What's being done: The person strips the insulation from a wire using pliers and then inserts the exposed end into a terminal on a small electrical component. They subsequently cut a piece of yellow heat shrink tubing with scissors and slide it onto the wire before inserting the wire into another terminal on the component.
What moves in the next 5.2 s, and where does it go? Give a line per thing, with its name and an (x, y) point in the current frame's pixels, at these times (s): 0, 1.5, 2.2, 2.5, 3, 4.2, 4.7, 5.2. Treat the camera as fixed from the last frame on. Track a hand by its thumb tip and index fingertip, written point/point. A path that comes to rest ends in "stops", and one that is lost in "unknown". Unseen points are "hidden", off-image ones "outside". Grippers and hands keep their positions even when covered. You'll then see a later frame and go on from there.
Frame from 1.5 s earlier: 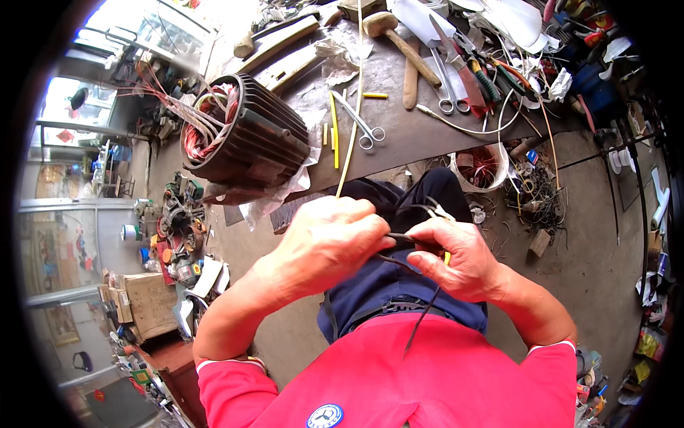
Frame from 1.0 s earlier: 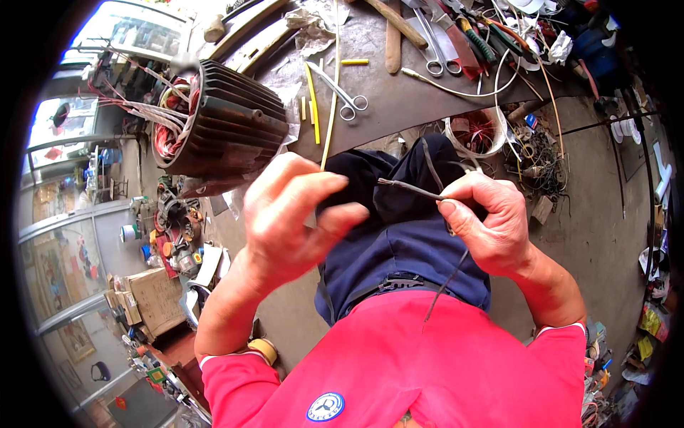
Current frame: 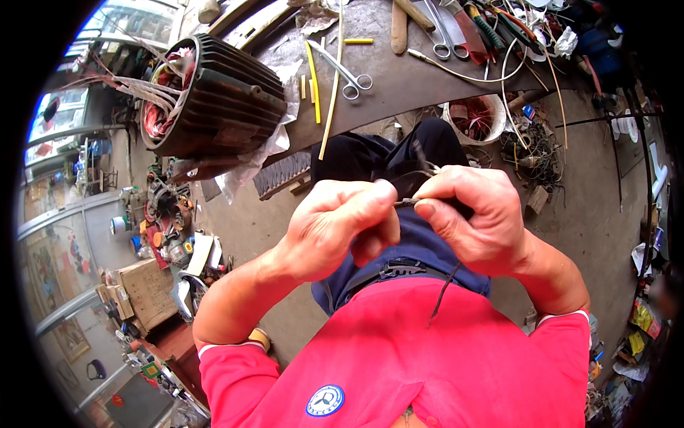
orange terminal block with black wires: (438, 193) (475, 163) (477, 157) (449, 178) (437, 188) (437, 208) (446, 206) (412, 228)
short yellow heat shrink tube: (359, 41) (359, 41) (376, 125) (376, 164) (375, 179) (363, 225) (238, 218) (353, 290)
left hand: (386, 197)/(388, 234) (383, 67)/(379, 63) (381, 135)/(385, 123) (381, 173)/(385, 153) (378, 187)/(384, 168) (390, 210)/(379, 208) (258, 214)/(254, 232) (357, 240)/(357, 221)
right hand: (419, 206)/(424, 203) (465, 162)/(464, 155) (461, 155)/(468, 141) (438, 176)/(438, 165) (429, 189)/(429, 180) (415, 210)/(421, 204) (461, 187)/(465, 185) (401, 231)/(401, 229)

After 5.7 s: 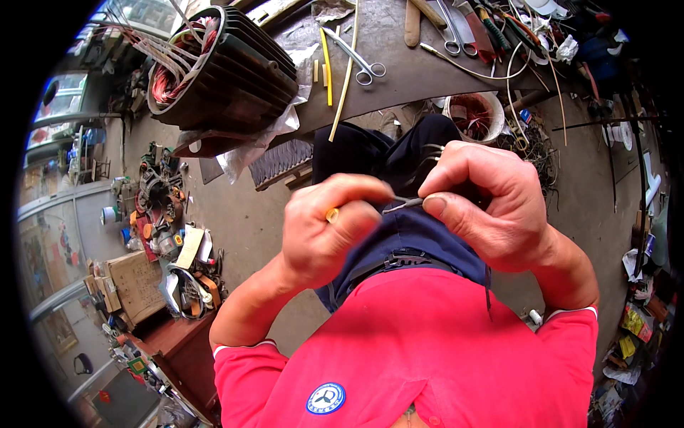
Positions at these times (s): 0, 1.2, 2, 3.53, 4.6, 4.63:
orange terminal block with black wires: (440, 193) (440, 173) (445, 178) (434, 179) (347, 127) (346, 123)
short yellow heat shrink tube: (332, 215) (316, 183) (373, 195) (372, 183) (289, 160) (287, 160)
left hand: (386, 230)/(388, 212) (357, 170)/(355, 191) (383, 206)/(389, 184) (370, 189)/(360, 177) (292, 165)/(283, 159) (289, 166)/(280, 160)
right hand: (429, 198)/(432, 193) (431, 187)/(438, 181) (431, 196)/(429, 188) (401, 190)/(404, 177) (371, 143)/(322, 138) (374, 138)/(325, 133)

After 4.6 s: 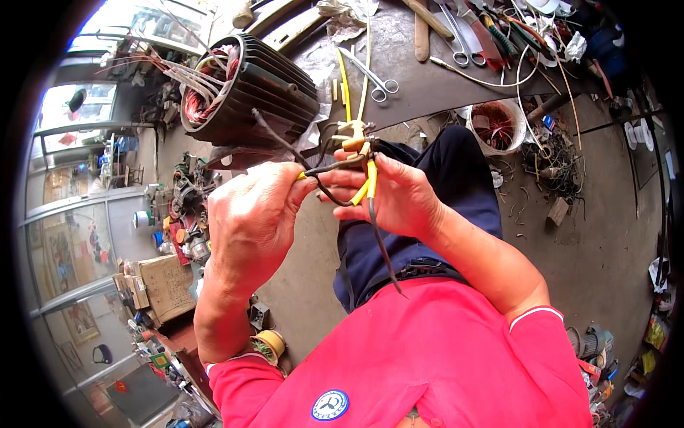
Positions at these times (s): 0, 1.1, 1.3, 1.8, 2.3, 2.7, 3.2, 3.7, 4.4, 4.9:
orange terminal block with black wires: (357, 141) (415, 159) (417, 166) (393, 185) (419, 181) (413, 180) (419, 178) (424, 178) (420, 171) (419, 186)
short yellow heat shrink tube: (301, 177) hidden hidden hidden (364, 251) (376, 237) (382, 249) (380, 230) (382, 197) (379, 217)
left hand: (304, 182)/(295, 176) (396, 203)/(387, 190) (395, 204)/(392, 190) (385, 216)/(387, 198) (365, 237)/(385, 238) (375, 246)/(391, 244) (379, 264)/(401, 245) (385, 241)/(398, 217) (386, 203)/(381, 196) (364, 206)/(374, 231)
right hand: (382, 153)/(340, 151) (410, 192)/(409, 140) (414, 208)/(408, 149) (395, 213)/(380, 168) (416, 201)/(404, 171) (403, 198)/(395, 173) (410, 199)/(402, 176) (405, 199)/(400, 179) (409, 179)/(397, 160) (410, 198)/(394, 176)

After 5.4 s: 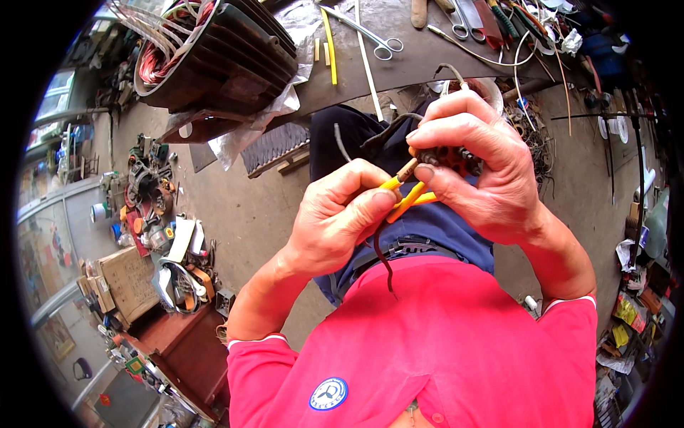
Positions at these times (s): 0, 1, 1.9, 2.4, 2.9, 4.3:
orange terminal block with black wires: (446, 157) (442, 156) (447, 167) (448, 150) (454, 173) (450, 160)
short yellow heat shrink tube: (389, 185) (388, 196) (393, 183) (397, 173) (403, 185) hidden
left hand: (389, 196)/(392, 198) (377, 181)/(398, 196) (385, 180)/(398, 186) (392, 180)/(399, 158) (394, 180)/(406, 187) (388, 178)/(399, 159)
right hand: (425, 171)/(416, 145) (423, 180)/(416, 160) (428, 168)/(424, 150) (429, 159)/(426, 140) (439, 167)/(433, 154) (426, 169)/(425, 147)

